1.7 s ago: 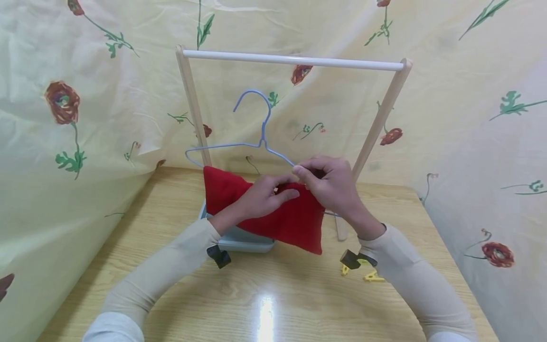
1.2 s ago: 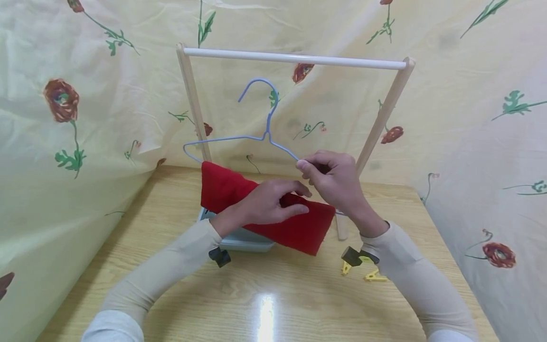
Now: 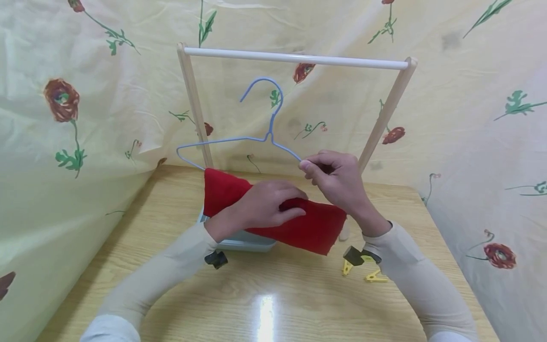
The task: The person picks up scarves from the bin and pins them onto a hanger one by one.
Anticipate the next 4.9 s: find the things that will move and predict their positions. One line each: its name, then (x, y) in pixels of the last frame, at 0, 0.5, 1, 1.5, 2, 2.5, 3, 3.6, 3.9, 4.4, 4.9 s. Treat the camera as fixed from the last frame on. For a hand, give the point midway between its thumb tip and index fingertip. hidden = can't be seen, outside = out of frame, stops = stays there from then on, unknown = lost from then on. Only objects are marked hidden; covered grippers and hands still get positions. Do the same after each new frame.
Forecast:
blue wire hanger: (270, 134) (273, 136) (280, 129) (283, 132) (280, 136) (284, 134) (286, 135) (282, 135) stops
left hand: (315, 208) (294, 203) (288, 195) (269, 187) (261, 189) (258, 182) (254, 188) (253, 189) (252, 190) (253, 192) (246, 179)
right hand: (310, 167) (311, 169) (316, 164) (320, 164) (319, 168) (322, 166) stops

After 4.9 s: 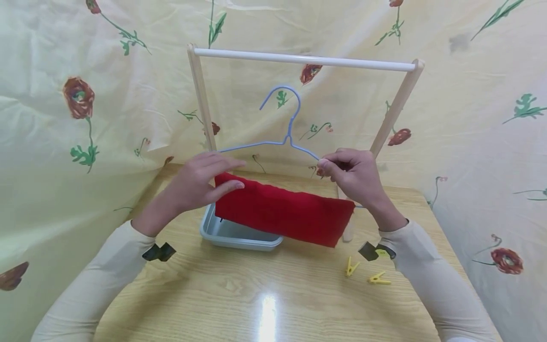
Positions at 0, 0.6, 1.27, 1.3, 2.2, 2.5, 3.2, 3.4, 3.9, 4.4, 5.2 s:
blue wire hanger: (289, 138) (285, 141) (284, 143) (284, 143) (286, 142) (287, 138) (285, 128) (283, 123) (280, 122) (281, 122) (285, 124)
red scarf: (282, 213) (280, 212) (279, 214) (279, 214) (279, 214) (281, 213) (278, 204) (275, 202) stops
left hand: (253, 178) (255, 148) (261, 157) (261, 157) (262, 156) (262, 152) (258, 141) (255, 138) stops
right hand: (328, 165) (325, 168) (324, 170) (324, 170) (325, 168) (327, 163) (340, 157) (355, 157) (389, 189) (388, 230) (388, 274)

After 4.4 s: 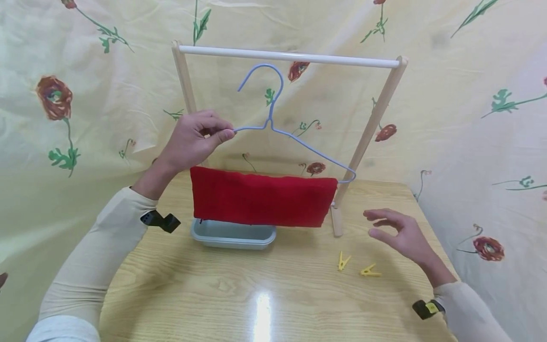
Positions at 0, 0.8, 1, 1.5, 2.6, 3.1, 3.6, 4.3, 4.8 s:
yellow clothespin: (368, 272) (368, 272) (368, 272) (369, 271) (367, 240) (362, 223) (356, 208) (339, 188) (317, 174)
right hand: (377, 223) (378, 266) (377, 269) (378, 271) (381, 243) (379, 226) (374, 211) (358, 192) (334, 173)

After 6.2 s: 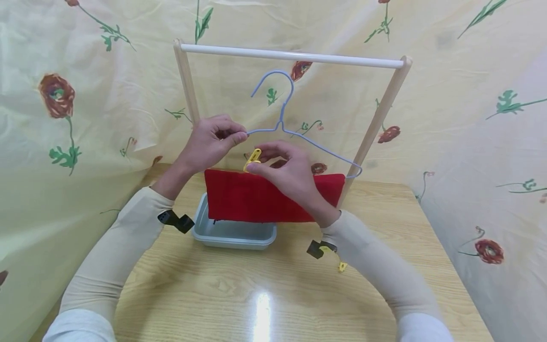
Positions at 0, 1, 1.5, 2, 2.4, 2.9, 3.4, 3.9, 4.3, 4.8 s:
yellow clothespin: (253, 160) (225, 168) (218, 171) (212, 171) (211, 174) (207, 175) (206, 172) (205, 169) stops
right hand: (262, 156) (234, 159) (230, 154) (224, 153) (220, 159) (220, 166) (223, 168) (244, 170) (283, 170) (331, 187)

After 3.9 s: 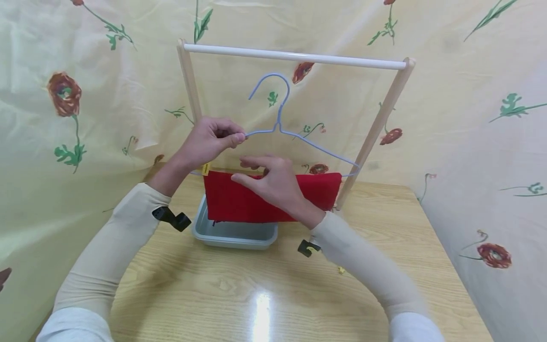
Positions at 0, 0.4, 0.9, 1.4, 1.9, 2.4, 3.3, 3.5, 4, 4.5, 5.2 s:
yellow clothespin: (342, 269) (342, 269) (342, 269) (342, 269) (342, 269) (342, 269) (343, 263) (342, 264) (345, 257) (349, 244) (352, 224)
right hand: (245, 169) (285, 169) (333, 187) (360, 218) (358, 244) (356, 255) (354, 261) (355, 262) (358, 259) (365, 247) (373, 227)

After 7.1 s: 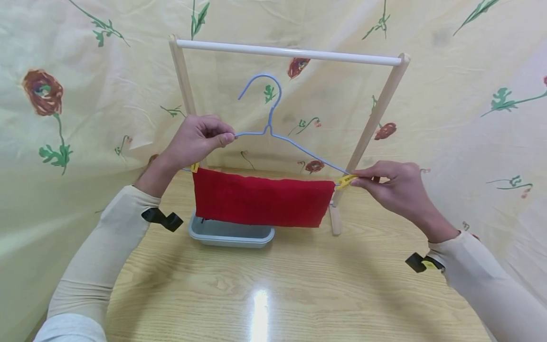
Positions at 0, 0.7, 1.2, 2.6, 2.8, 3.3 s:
yellow clothespin: (345, 181) (338, 184) (333, 187) (336, 178) stops
right hand: (363, 181) (354, 182) (349, 187) (347, 176) (351, 168) (341, 155)

